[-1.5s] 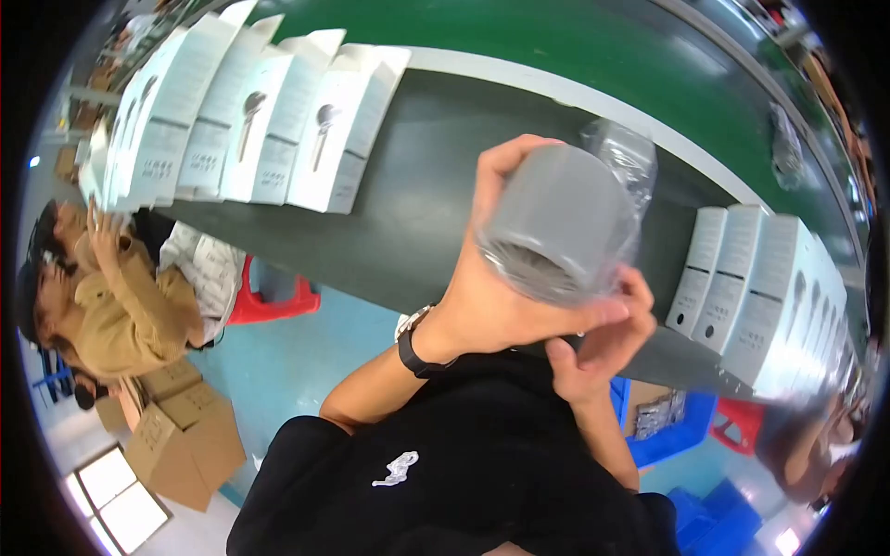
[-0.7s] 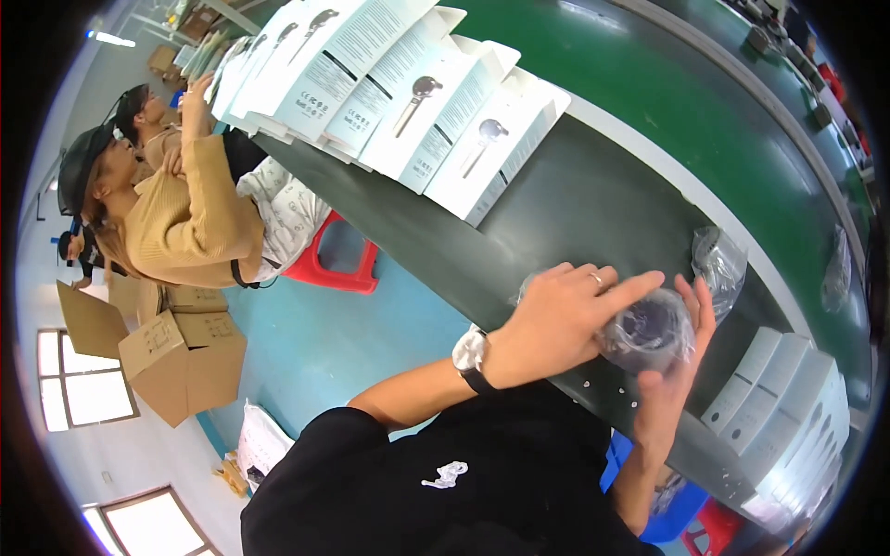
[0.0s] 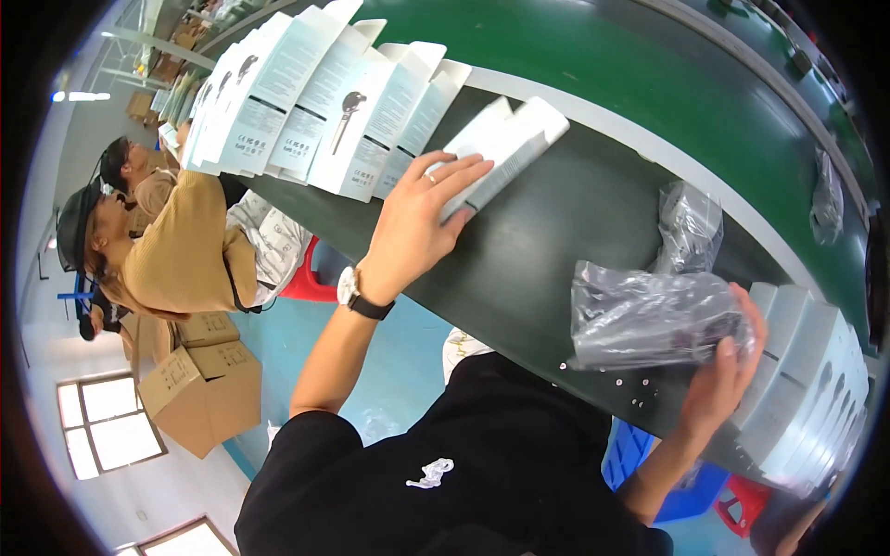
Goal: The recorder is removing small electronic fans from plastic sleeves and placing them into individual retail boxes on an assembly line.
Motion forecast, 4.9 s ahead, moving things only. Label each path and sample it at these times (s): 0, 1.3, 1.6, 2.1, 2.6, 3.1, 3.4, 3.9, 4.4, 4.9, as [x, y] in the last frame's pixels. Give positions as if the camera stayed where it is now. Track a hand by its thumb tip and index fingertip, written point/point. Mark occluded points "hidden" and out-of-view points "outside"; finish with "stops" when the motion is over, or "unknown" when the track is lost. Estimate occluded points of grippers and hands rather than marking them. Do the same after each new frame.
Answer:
gray fan in plastic sleeve: [661, 320] [604, 320] [565, 332] [553, 321] hidden hidden hidden hidden hidden hidden
light blue retail box: [489, 156] [553, 364] [551, 359] [527, 366] [534, 379] [556, 372] [568, 380] [801, 452] hidden hidden
left hand: [458, 211]/[486, 165] [565, 402]/[553, 301] [570, 388]/[546, 290] [564, 364]/[531, 281] [560, 382]/[578, 342] [563, 392]/[563, 294] [558, 387]/[562, 329] [722, 447]/[728, 222] [803, 383]/[849, 260] [831, 324]/[826, 294]
right hand: [725, 340]/[742, 296] [611, 334]/[629, 311] [580, 349]/[581, 340] [568, 351]/[575, 325] [599, 342]/[644, 301] [587, 340]/[586, 328] [566, 367]/[564, 351] [664, 502]/[770, 454] unknown

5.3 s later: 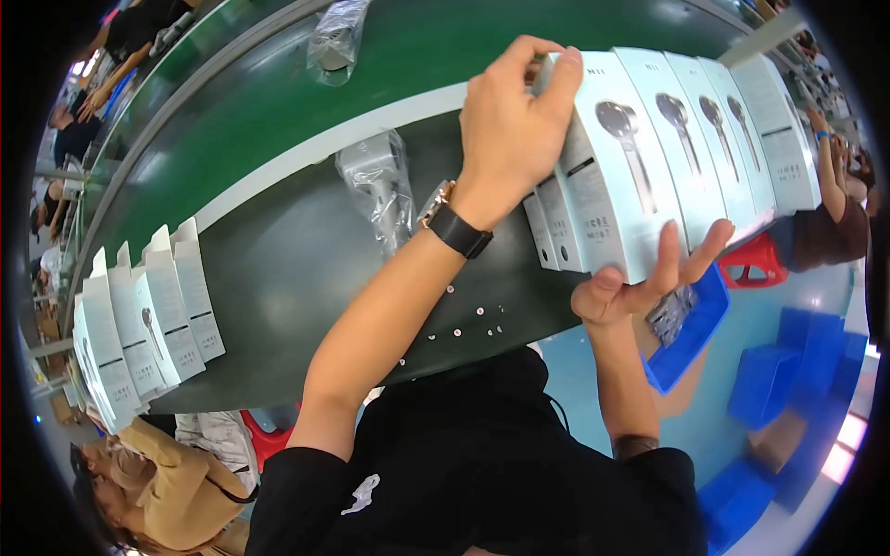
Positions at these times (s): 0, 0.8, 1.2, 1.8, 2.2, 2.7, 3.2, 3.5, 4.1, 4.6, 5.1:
gray fan in plastic sleeve: [335, 39] [325, 43] [323, 92] [294, 266] [289, 295] [299, 324] [339, 323] [342, 322] [349, 343] [340, 315] [358, 341]
light blue retail box: [772, 132] [785, 142] [771, 153] stops
light blue retail box: [106, 347] [106, 347] [106, 347] [106, 347] [106, 347] [106, 347] [106, 347] [100, 338] [240, 370] [345, 363] [380, 377]
left hand: [575, 58]/[562, 63] [332, 54]/[315, 37] [292, 96]/[302, 92] [300, 313]/[313, 268] [296, 295]/[338, 263] [431, 319]/[365, 253] [135, 345]/[95, 343] [119, 349]/[80, 335] [239, 401]/[203, 358] [375, 379]/[318, 339] [422, 382]/[346, 305]
right hand: [606, 274]/[667, 216] [783, 187]/[816, 179] [747, 418]/[803, 403] [320, 284]/[316, 225] [385, 292]/[355, 295] [396, 325]/[392, 234] [429, 250]/[425, 199] [433, 275]/[430, 225] [548, 314]/[591, 216] [362, 310]/[383, 271] [382, 353]/[387, 341]

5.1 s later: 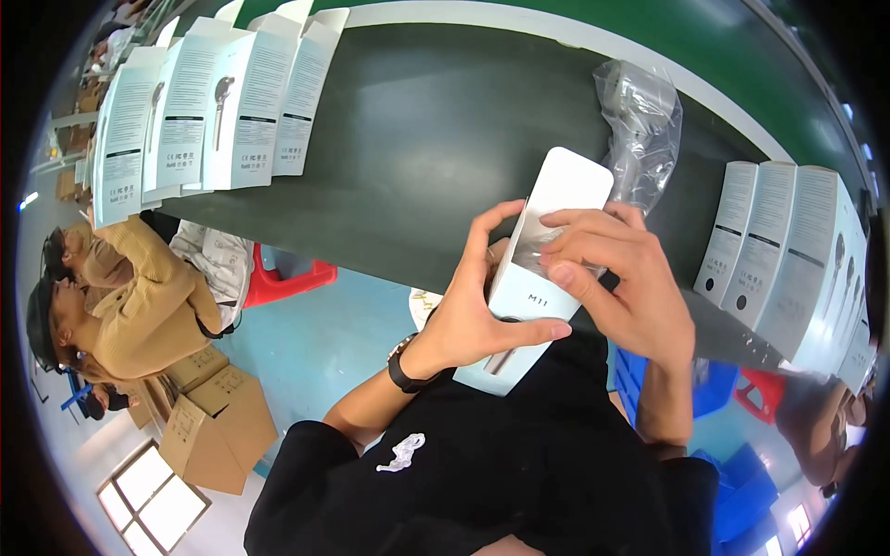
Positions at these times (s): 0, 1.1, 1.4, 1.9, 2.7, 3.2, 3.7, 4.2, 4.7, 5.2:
gray fan in plastic sleeve: [640, 132] [640, 132] [640, 132] [640, 132] [640, 132] [640, 132] [630, 126] [539, 195] [535, 185] [529, 176]
light blue retail box: [528, 303] [530, 324] [540, 317] [563, 339] hidden [860, 304] hidden hidden hidden hidden
left hand: [562, 330]/[519, 201] [557, 347]/[503, 217] [564, 360]/[535, 218] [537, 313]/[523, 265] [593, 187]/[564, 96] [710, 206]/[728, 135] [612, 194]/[603, 114] [526, 267]/[486, 163] [561, 231]/[533, 121] [366, 137]/[349, 25]
right hand: [552, 280]/[561, 269] [566, 330]/[568, 269] [561, 290]/[565, 276] [561, 323]/[557, 286] unknown

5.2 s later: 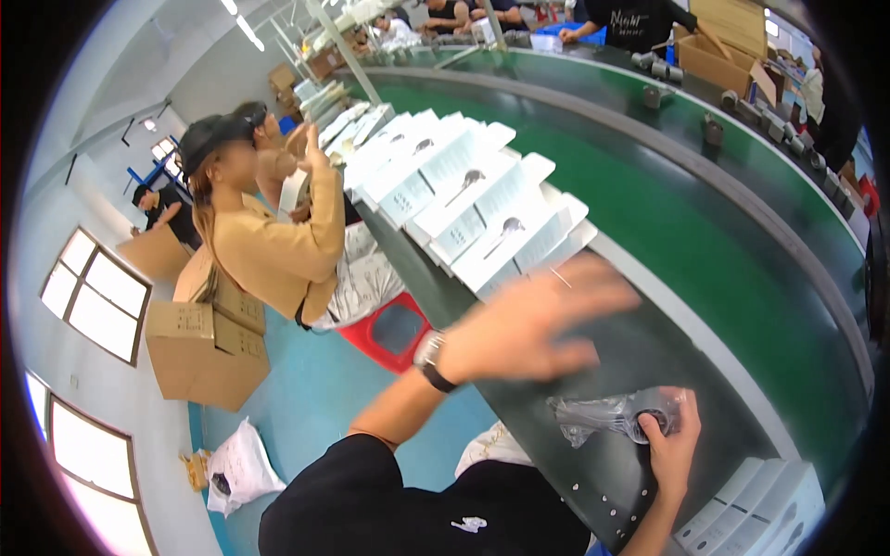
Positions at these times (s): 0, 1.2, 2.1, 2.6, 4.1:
gray fan in plastic sleeve: [623, 414] [699, 451] [651, 441] [629, 455] hidden
light blue retail box: [424, 167] [510, 350] [592, 435] [586, 477] [571, 495]
left hand: [579, 346]/[620, 294] [481, 353]/[523, 309] [581, 448]/[613, 408] [592, 502]/[619, 411] [566, 519]/[603, 448]
right hand: [640, 418]/[662, 394] [755, 512]/[768, 443] [643, 429]/[657, 421] [633, 462]/[639, 457] [609, 474]/[616, 465]

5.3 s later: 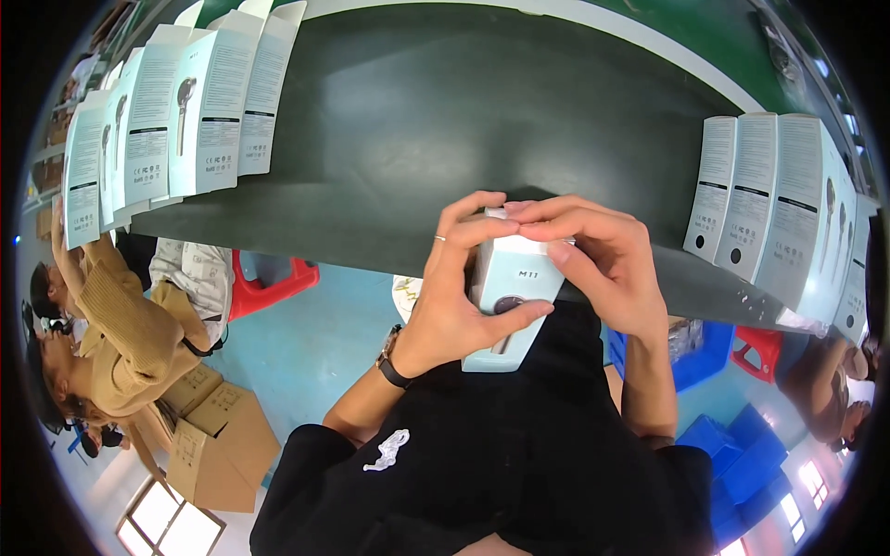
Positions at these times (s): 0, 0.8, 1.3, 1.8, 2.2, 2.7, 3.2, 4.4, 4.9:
gray fan in plastic sleeve: [779, 56] [779, 56] [779, 56] [740, 14] outside outside [581, 118] [678, 239] [601, 270]
light blue retail box: [515, 299] [571, 282] hidden [861, 276] stops
light blue retail box: hidden hidden hidden [295, 73] [295, 73] [295, 73] [295, 73] [345, 288] [490, 336]
left hand: [539, 313]/[513, 220] [575, 267]/[576, 217] unknown
right hand: [547, 249]/[532, 230] [610, 295]/[633, 236] unknown

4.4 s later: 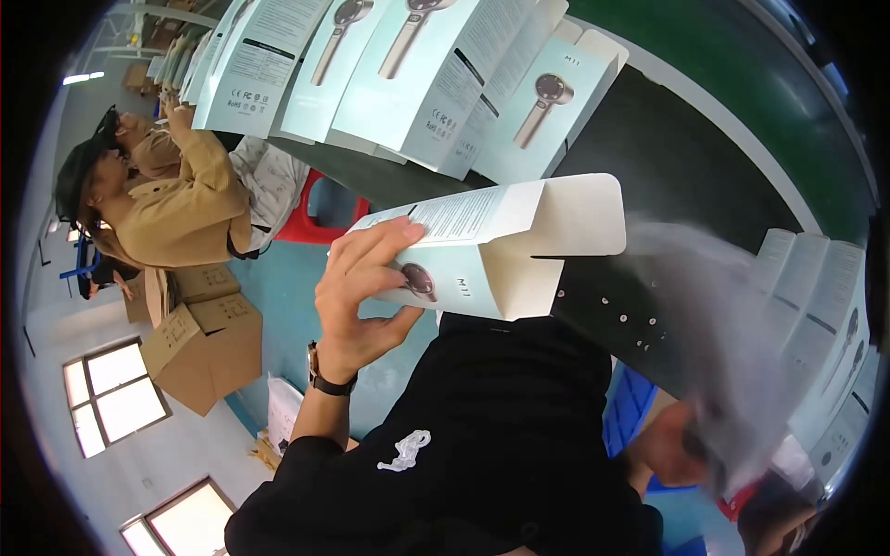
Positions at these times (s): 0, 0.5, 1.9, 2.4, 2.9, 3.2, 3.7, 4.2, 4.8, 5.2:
gray fan in plastic sleeve: [716, 341] [653, 337] hidden hidden hidden hidden hidden hidden hidden hidden
light blue retail box: [452, 257] [556, 348] [595, 340] [588, 341] [586, 337] [597, 324] [849, 408] [851, 399] stops
light blue retail box: [545, 106] [545, 106] [545, 106] [545, 106] [545, 106] [545, 106] [545, 106] [545, 106] [643, 208] [645, 312]
left hand: [423, 290]/[400, 278] [531, 393]/[543, 326] [590, 367]/[631, 309] [591, 376]/[620, 272] [595, 353]/[617, 293] [620, 320]/[620, 261] unknown
right hand: [701, 463]/[758, 423] [636, 347]/[674, 287] [686, 356]/[684, 251] [627, 319]/[640, 307] [617, 345]/[625, 317] [623, 373]/[680, 330] [736, 524]/outside [643, 274]/[677, 239] [653, 229]/[680, 236] [654, 474]/[755, 463]

